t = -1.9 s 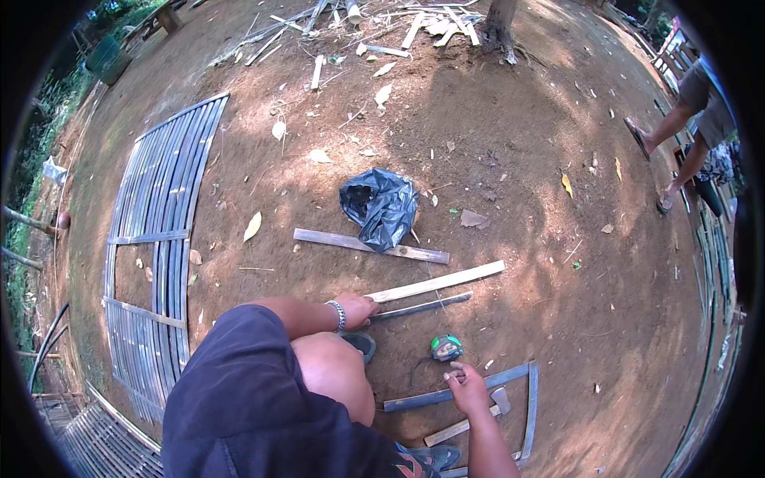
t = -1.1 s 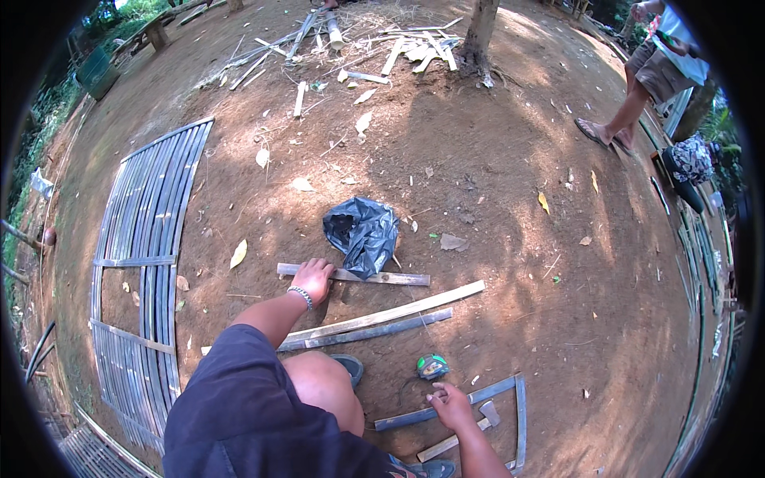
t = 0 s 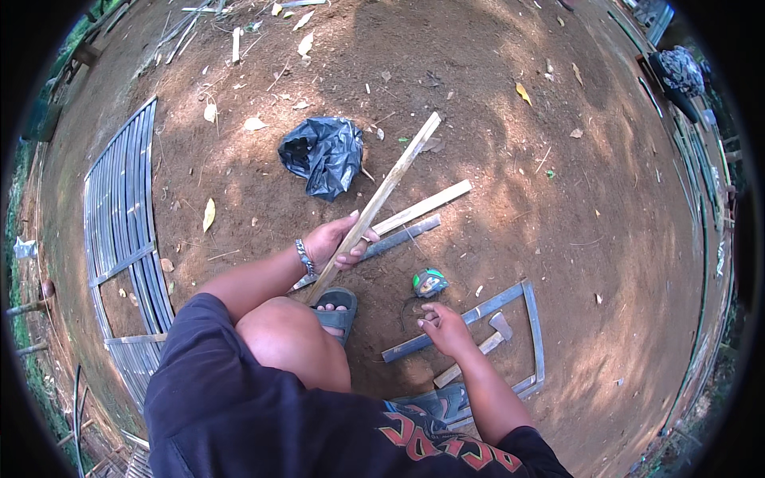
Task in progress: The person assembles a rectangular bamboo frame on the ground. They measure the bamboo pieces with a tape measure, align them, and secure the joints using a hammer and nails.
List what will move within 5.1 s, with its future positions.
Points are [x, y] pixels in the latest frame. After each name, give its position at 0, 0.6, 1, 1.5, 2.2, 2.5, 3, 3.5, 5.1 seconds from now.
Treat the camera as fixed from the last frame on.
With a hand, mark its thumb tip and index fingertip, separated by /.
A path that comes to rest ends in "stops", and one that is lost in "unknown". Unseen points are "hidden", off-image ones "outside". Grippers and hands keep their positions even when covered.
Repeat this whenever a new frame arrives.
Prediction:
short brownish bamboo slat: [375, 204] [393, 208] [438, 306] [467, 415] [408, 384] stops
left hand: [353, 209]/[375, 241] [363, 217]/[385, 248] [419, 304]/[435, 301] [450, 381]/[462, 383] [386, 324]/[396, 307] [397, 345]/[398, 318] [391, 341]/[391, 320] [378, 333]/[381, 325] [378, 332]/[378, 326]
right hand: [420, 324]/[425, 308] [413, 314]/[417, 300] [443, 338]/[457, 323] [459, 434]/[477, 419] [408, 397]/[416, 384] [403, 397]/[411, 382] [396, 393]/[407, 380] stops

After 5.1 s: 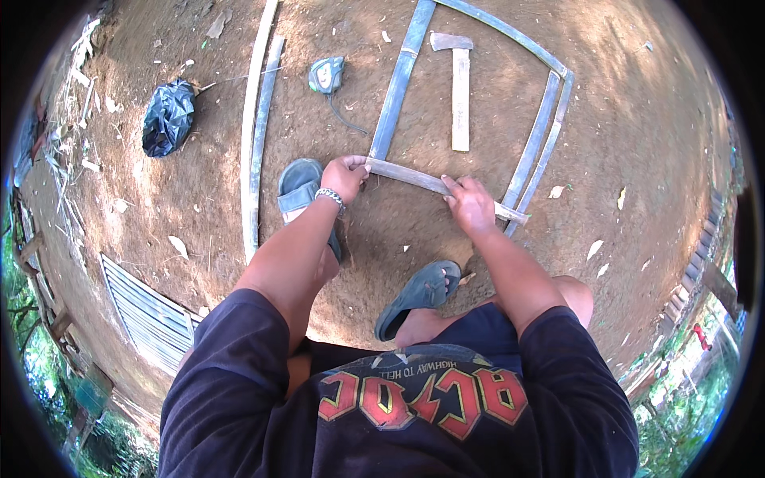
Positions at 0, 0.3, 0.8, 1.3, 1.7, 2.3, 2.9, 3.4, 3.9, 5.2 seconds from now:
short brownish bamboo slat: [445, 186] [446, 188] [444, 189] [445, 189] [443, 188] [442, 186] [441, 186] [443, 186] [444, 175] [425, 180]
left hand: [368, 168]/[367, 164] [368, 168]/[367, 164] [364, 168]/[365, 164] [362, 169]/[362, 165] [361, 168]/[359, 163] [361, 167]/[360, 165] [360, 169]/[355, 165] [396, 212]/[384, 164] [412, 185]/[409, 155] [397, 201]/[389, 162]
right hand: [449, 200]/[444, 178] [449, 201]/[444, 178] [455, 200]/[440, 180] [456, 201]/[438, 181] [455, 202]/[438, 180] [454, 197]/[439, 180] [454, 197]/[438, 180] [454, 195]/[439, 178] [459, 210]/[449, 172] [413, 190]/[396, 168]

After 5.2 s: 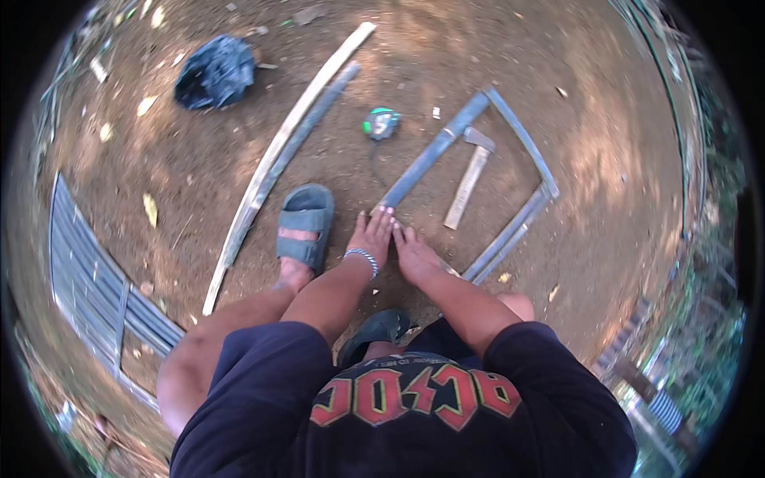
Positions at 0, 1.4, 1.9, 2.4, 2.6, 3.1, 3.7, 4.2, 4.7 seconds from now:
short brownish bamboo slat: [418, 249] [430, 262] [432, 268] stops
green tape measure: [381, 123] [406, 124] [390, 211] [384, 249] [382, 259] [384, 294] [382, 249] [374, 251] [376, 251]
left hand: [389, 254]/[399, 221] [409, 139]/[403, 106] [405, 206]/[385, 195] [402, 238]/[392, 230] [385, 243]/[382, 236] [500, 128]/[494, 123] [510, 111]/[507, 105] stops
right hand: [408, 253]/[402, 228] [410, 265]/[420, 235] [381, 232]/[425, 197] [378, 260]/[416, 221] [373, 272]/[412, 239] [354, 293]/[376, 281] [363, 243]/[379, 241] [349, 247]/[370, 244] [350, 247]/[370, 245]

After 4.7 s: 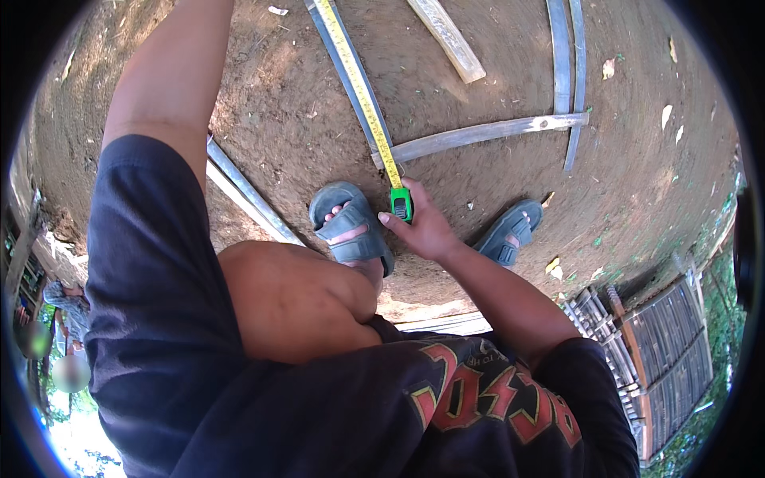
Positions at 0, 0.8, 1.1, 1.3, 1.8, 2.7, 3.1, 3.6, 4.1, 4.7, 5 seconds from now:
green tape measure: [402, 204] [400, 205] [405, 212] [439, 210] [559, 184] [547, 156] [542, 153] [564, 169] [578, 293] [565, 383] [504, 381]
right hand: [383, 218]/[404, 181] [381, 217]/[398, 180] [384, 226]/[400, 187] [414, 222]/[430, 184] [536, 190]/[546, 164] [549, 165]/[553, 140] [544, 162]/[550, 138] [551, 181]/[559, 152] [583, 331]/[575, 289] [576, 392]/[550, 365] [516, 400]/[488, 374]

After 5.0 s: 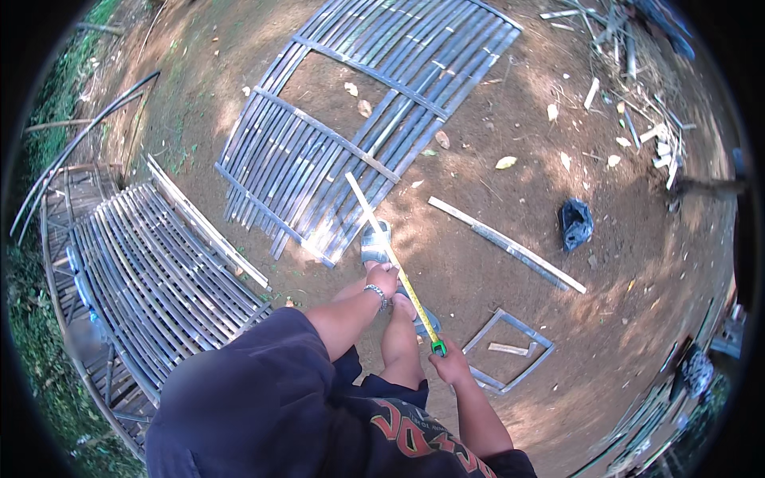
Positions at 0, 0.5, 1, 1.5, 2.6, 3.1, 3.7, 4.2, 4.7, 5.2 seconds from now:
green tape measure: [439, 348] [482, 300] [467, 225] [457, 215] stops
left hand: [395, 263]/[399, 269] [338, 143]/[345, 146] [389, 227]/[384, 224] [377, 302]/[358, 303] [371, 301]/[345, 308] stops
right hand: [432, 358]/[440, 337] [488, 320]/[493, 298] [465, 234]/[464, 216] [455, 222]/[455, 208] stops

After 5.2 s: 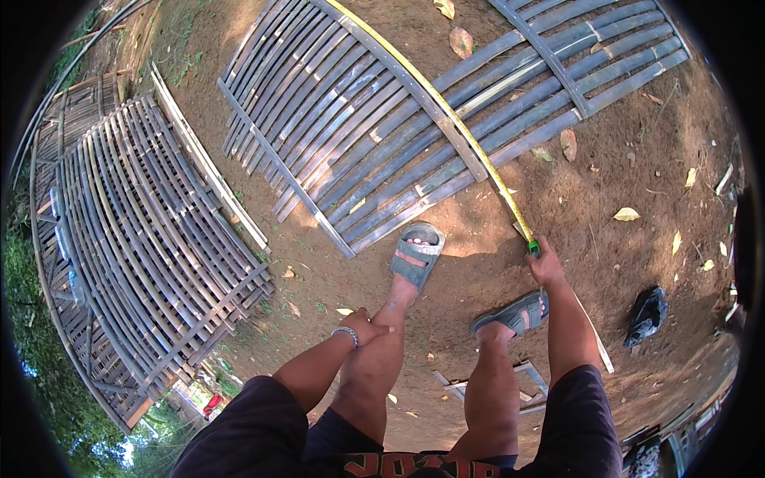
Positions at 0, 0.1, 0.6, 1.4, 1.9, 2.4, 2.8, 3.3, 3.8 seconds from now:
green tape measure: [534, 247] [534, 248] [533, 273] [407, 370] [383, 380] [368, 391] [388, 408] [468, 370] [477, 347]
left hand: [392, 331]/[362, 316] [391, 332]/[361, 316] [370, 324]/[341, 314] [409, 305]/[415, 274] [402, 384]/[397, 372] [390, 387]/[378, 380] [399, 375]/[380, 373] [475, 346]/[460, 344] [471, 305]/[458, 299]
right hand: [529, 256]/[535, 235] [528, 256]/[535, 235] [524, 282]/[534, 260] [408, 368]/[414, 362] [384, 388]/[394, 375] [400, 406]/[394, 388] [498, 412]/[498, 401] [525, 386]/[524, 380] [532, 371]/[531, 365]

